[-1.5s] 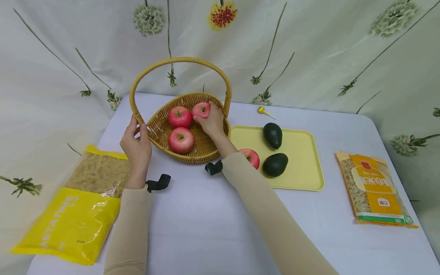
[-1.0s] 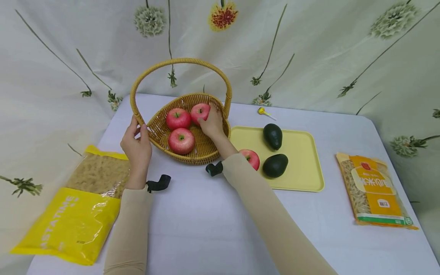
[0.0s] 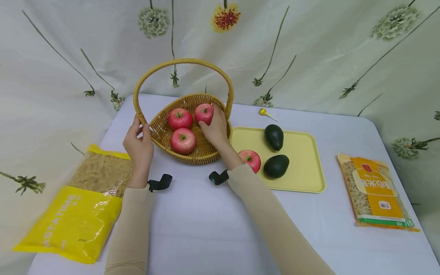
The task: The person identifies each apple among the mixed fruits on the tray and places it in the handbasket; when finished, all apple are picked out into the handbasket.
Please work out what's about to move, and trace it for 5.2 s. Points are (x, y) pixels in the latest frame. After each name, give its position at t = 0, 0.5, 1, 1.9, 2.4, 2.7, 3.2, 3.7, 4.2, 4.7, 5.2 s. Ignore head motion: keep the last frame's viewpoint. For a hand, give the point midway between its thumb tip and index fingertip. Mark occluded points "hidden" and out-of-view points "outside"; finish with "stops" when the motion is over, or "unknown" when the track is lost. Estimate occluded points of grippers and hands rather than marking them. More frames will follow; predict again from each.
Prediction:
right hand: (199, 113) (195, 116) (209, 127) (260, 135) (256, 138) (252, 142) (245, 149) (241, 153) (239, 158) stops

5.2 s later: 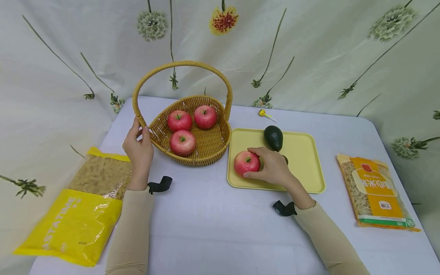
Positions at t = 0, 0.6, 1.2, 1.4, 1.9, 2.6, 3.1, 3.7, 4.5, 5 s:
red apple: (247, 164) (248, 159) (257, 149) (259, 146) (259, 136) (233, 124) (213, 127) (208, 130) (205, 134) (204, 136)
right hand: (237, 162) (240, 156) (248, 145) (251, 142) (251, 132) (225, 120) (205, 122) (198, 127) (195, 133) (195, 133)

